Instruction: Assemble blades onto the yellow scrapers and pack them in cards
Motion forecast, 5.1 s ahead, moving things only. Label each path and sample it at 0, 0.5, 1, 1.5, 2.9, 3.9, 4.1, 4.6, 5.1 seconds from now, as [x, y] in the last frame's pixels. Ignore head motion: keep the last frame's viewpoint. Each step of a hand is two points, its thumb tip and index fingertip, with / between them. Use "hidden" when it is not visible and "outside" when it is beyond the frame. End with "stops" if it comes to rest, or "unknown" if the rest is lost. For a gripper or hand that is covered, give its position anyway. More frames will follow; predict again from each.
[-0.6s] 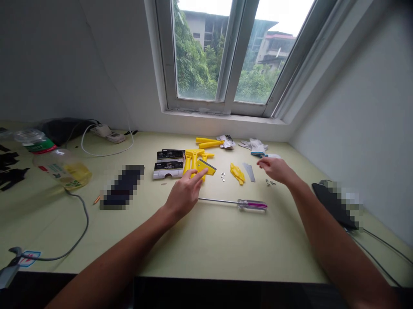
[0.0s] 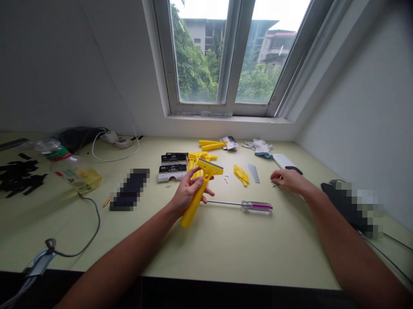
yellow scraper with blade: [198, 192] [219, 181] [212, 183] [203, 200] [205, 198] [206, 204] [206, 203] [197, 198] [190, 192]
screwdriver with clear purple handle: [244, 205] [244, 205] [244, 205] [244, 205] [244, 205] [244, 205] [244, 205] [244, 205] [249, 197]
left hand: [206, 178]/[203, 166] [220, 167]/[220, 158] [217, 167]/[217, 158] [209, 179]/[209, 171] [214, 181]/[211, 172] [215, 185]/[214, 176] [216, 185]/[215, 177] [205, 179]/[204, 173] [195, 176]/[194, 169]
right hand: [274, 181]/[272, 181] [266, 175]/[269, 175] [248, 150]/[247, 147] [216, 171]/[214, 173] [216, 171]/[212, 174] [215, 176]/[218, 170] [216, 175]/[219, 169] [234, 182]/[232, 173] [273, 197]/[268, 188]

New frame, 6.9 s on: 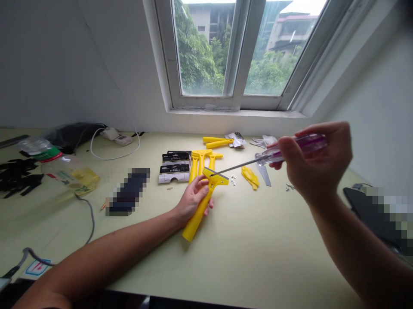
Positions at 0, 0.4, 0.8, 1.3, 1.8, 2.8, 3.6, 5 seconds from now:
yellow scraper with blade: [202, 204] [201, 205] [198, 202] [200, 203] [199, 203] [200, 203] [200, 203] [188, 180]
screwdriver with clear purple handle: [265, 158] [266, 164] [258, 158] [261, 157] [261, 159] [258, 160] [258, 159] [237, 189]
left hand: [210, 185]/[210, 177] [209, 186]/[209, 176] [207, 184]/[205, 174] [208, 184]/[206, 173] [208, 185]/[206, 174] [208, 185]/[205, 174] [207, 184]/[203, 171] [193, 164]/[188, 155]
right hand: [275, 144]/[297, 138] [280, 159]/[288, 129] [285, 156]/[279, 128] [281, 159]/[281, 128] [285, 160]/[283, 132] [277, 160]/[280, 132] [276, 158]/[277, 134] [255, 186]/[257, 181]

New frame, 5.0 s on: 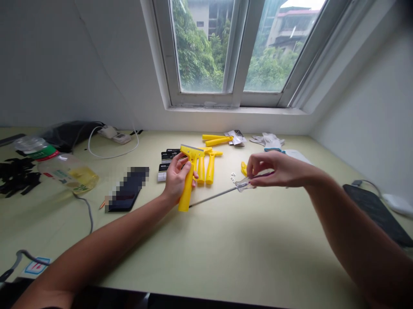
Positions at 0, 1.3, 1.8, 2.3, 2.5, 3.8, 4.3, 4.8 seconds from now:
yellow scraper with blade: [188, 178] [180, 166] [181, 144] [183, 147] [185, 147] [201, 151] [229, 189] [217, 203]
screwdriver with clear purple handle: [239, 186] [232, 206] stops
black and white packaging card: [170, 154] hidden [221, 152] [209, 178] [200, 175] [209, 160] [215, 156] [216, 162]
left hand: [193, 162]/[188, 153] [184, 147]/[181, 137] [181, 131]/[181, 119] [185, 131]/[181, 132] [185, 133]/[177, 133] [202, 138]/[200, 141] [197, 133]/[202, 134] [215, 157]/[213, 161]
right hand: [257, 184]/[259, 178] [178, 154]/[179, 154] [229, 149]/[226, 150] [214, 171]/[210, 170] [211, 168]/[209, 168] [215, 162]/[216, 152] [222, 156]/[229, 146] [223, 160]/[222, 156]

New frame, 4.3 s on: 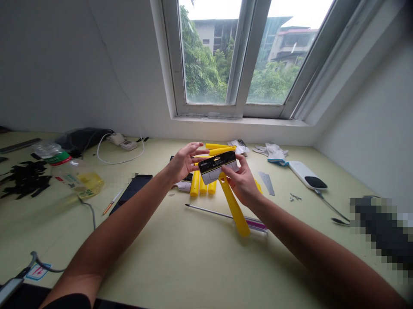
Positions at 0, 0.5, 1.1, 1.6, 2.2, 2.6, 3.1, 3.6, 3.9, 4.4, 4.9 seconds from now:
yellow scraper with blade: [231, 200] [219, 214] [223, 151] stops
yellow scraper handle: [212, 187] [212, 187] [212, 187] [212, 187] [212, 187] [212, 187] [212, 187] [212, 187] [216, 169] [218, 164] [217, 156]
black and white packaging card: [217, 167] [219, 173] [242, 146] stops
left hand: [200, 144]/[205, 145] [218, 168]/[216, 171] [199, 148]/[200, 150] [204, 153]/[204, 157] [194, 148]/[193, 152] [182, 181]/[186, 172] [180, 181]/[181, 173] [209, 173]/[207, 170] [222, 182]/[220, 178] [216, 168]/[218, 165] [211, 163]/[214, 156]
right hand: [225, 167]/[232, 157] [225, 170]/[225, 167] [246, 147]/[250, 144] [245, 149]/[247, 150] [246, 152]/[252, 148] [229, 168]/[228, 168] [254, 178]/[252, 178] [252, 178]/[252, 175] [274, 170]/[274, 170] [270, 181]/[266, 170] [270, 178]/[271, 175]

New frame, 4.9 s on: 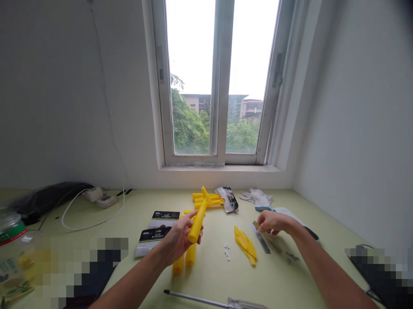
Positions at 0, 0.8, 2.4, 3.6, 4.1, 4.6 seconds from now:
yellow scraper handle: [199, 217] [208, 238] outside [189, 297] outside [183, 273]
grey metal blade: [261, 236] [249, 216] [221, 249] [210, 238] [200, 244] [195, 226]
left hand: [195, 222]/[200, 211] [208, 272]/[211, 248] [223, 250]/[223, 259] [211, 238]/[207, 253] [203, 243]/[199, 258] [199, 228]/[195, 237]
right hand: [261, 233]/[261, 229] [239, 206]/[235, 205] [214, 240]/[216, 248] unknown

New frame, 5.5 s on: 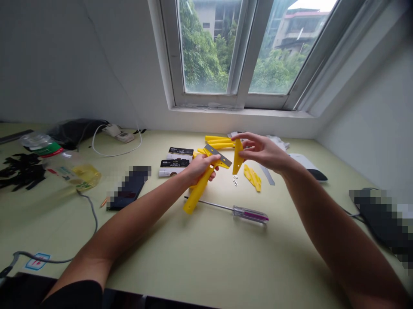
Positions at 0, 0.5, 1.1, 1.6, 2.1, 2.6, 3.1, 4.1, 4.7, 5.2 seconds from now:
yellow scraper handle: [201, 184] [202, 184] [203, 187] [205, 188] [204, 189] [204, 189] [200, 183] [199, 183] [203, 196] [203, 195]
grey metal blade: [218, 155] [218, 156] [220, 159] [220, 158] [221, 157] [226, 161] [219, 157] [220, 157] [234, 176] [234, 176]
yellow plastic clamp plate: [237, 156] [226, 151] [221, 154] [220, 158] [223, 164] [224, 164] [217, 160] [217, 161] [229, 175] [229, 174]
left hand: [222, 156]/[218, 160] [222, 155]/[219, 159] [224, 160]/[220, 163] [222, 164]/[223, 162] [225, 161]/[224, 162] [226, 164]/[223, 165] [221, 161]/[218, 163] [221, 161]/[218, 162] [236, 172]/[228, 177] [233, 175]/[227, 177]
right hand: [238, 154]/[232, 141] [232, 153]/[230, 148] [227, 155]/[225, 156] [224, 159]/[225, 160] [223, 159]/[224, 162] [225, 160]/[224, 160] [233, 169]/[232, 171] [240, 179]/[241, 179] [228, 170]/[228, 172] [227, 169]/[233, 162]

